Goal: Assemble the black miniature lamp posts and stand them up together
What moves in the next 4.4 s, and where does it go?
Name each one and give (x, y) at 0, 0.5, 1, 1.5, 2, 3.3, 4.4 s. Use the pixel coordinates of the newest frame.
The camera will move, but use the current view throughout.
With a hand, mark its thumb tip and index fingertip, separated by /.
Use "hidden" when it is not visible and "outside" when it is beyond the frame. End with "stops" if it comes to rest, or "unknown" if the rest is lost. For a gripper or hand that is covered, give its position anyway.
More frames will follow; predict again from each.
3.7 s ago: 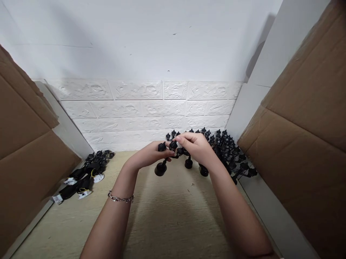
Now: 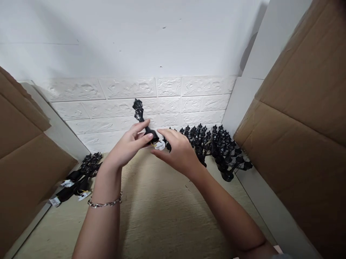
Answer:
black three-lantern miniature lamp post: (145, 124) (147, 122) (131, 127) (138, 132) (142, 135) (156, 139) (159, 138)
left hand: (153, 134)/(149, 120) (154, 135)/(152, 117) (147, 127)/(147, 117) (152, 131)/(154, 131) (155, 130)/(153, 138) (167, 145)/(165, 140) (168, 156)/(169, 154)
right hand: (150, 150)/(156, 132) (151, 147)/(157, 128) (162, 136)/(152, 140) (155, 146)/(154, 131) (150, 148)/(151, 134) (164, 136)/(154, 131) (169, 139)/(155, 140)

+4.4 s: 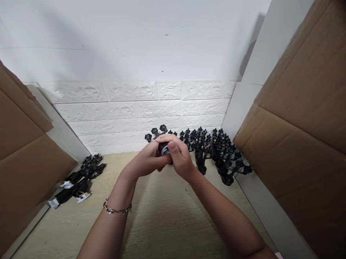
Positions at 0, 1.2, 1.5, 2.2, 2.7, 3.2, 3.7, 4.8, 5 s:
black three-lantern miniature lamp post: (161, 141) (152, 142) (152, 142) (146, 138) (156, 143) (158, 143) (158, 142) (161, 141) (162, 140)
left hand: (169, 159)/(170, 156) (170, 158)/(169, 145) (169, 154)/(167, 147) (164, 156)/(166, 148) (168, 150)/(164, 143) (167, 150)/(168, 139) (168, 151)/(167, 140) (166, 145)/(167, 142) (168, 146)/(168, 141)
right hand: (170, 142)/(157, 143) (165, 150)/(153, 139) (163, 148)/(152, 138) (163, 149)/(151, 140) (167, 141)/(152, 133) (163, 149)/(154, 134) (167, 141)/(154, 131) (164, 145)/(155, 134) (167, 144)/(156, 134)

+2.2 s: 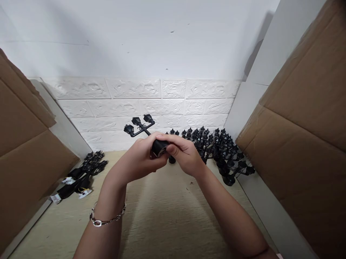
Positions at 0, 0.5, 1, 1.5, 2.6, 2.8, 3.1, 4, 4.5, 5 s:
black three-lantern miniature lamp post: (149, 135) (160, 141) (161, 141) (162, 140) (165, 139) (165, 138) (163, 137) (162, 136) stops
left hand: (167, 154)/(169, 147) (172, 149)/(167, 141) (170, 148)/(171, 137) (172, 149)/(170, 138) (170, 143)/(170, 141) (171, 144)/(171, 140) (172, 147)/(173, 136) stops
right hand: (167, 147)/(155, 138) (171, 139)/(156, 131) (167, 147)/(158, 132) (170, 139)/(158, 128) (168, 143)/(159, 132) (170, 142)/(160, 132) (173, 136)/(163, 135) (172, 137)/(162, 134) (174, 138)/(166, 137) (175, 135)/(164, 133)

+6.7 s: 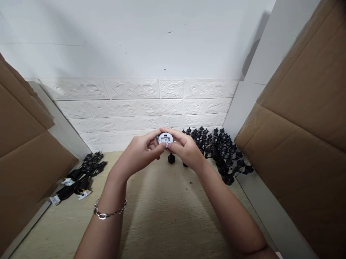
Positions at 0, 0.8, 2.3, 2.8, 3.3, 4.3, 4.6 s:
black three-lantern miniature lamp post: (164, 139) (164, 136) (163, 136) (162, 137) (164, 138) (156, 134) (154, 140)
left hand: (167, 145)/(167, 139) (168, 145)/(168, 135) (169, 147)/(168, 137) (169, 147)/(169, 138) (170, 146)/(169, 134) (137, 120)/(138, 124) (131, 123)/(129, 133)
right hand: (167, 145)/(159, 130) (168, 145)/(159, 132) (170, 136)/(161, 134) (172, 135)/(164, 135) (173, 132)/(163, 130) (163, 153)/(155, 154) (167, 158)/(150, 146)

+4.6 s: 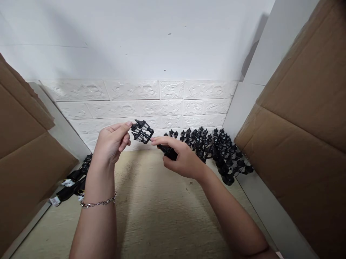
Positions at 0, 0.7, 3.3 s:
black three-lantern miniature lamp post: (154, 141) (171, 159) (172, 158)
left hand: (132, 123)/(130, 133) (174, 147)/(170, 155) (111, 170)/(100, 156)
right hand: (168, 158)/(150, 147) (202, 123)/(214, 101) unknown

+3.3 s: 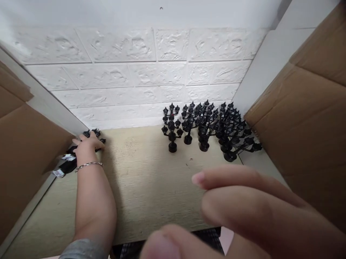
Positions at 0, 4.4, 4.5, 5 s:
black three-lantern miniature lamp post: hidden (89, 139) (90, 139) (89, 108)
black three-lantern miniature lamp post: hidden hidden (93, 143) (84, 154)
left hand: (108, 146)/(96, 132) (102, 141)/(87, 126) (100, 142)/(84, 124) (98, 109)/(54, 71)

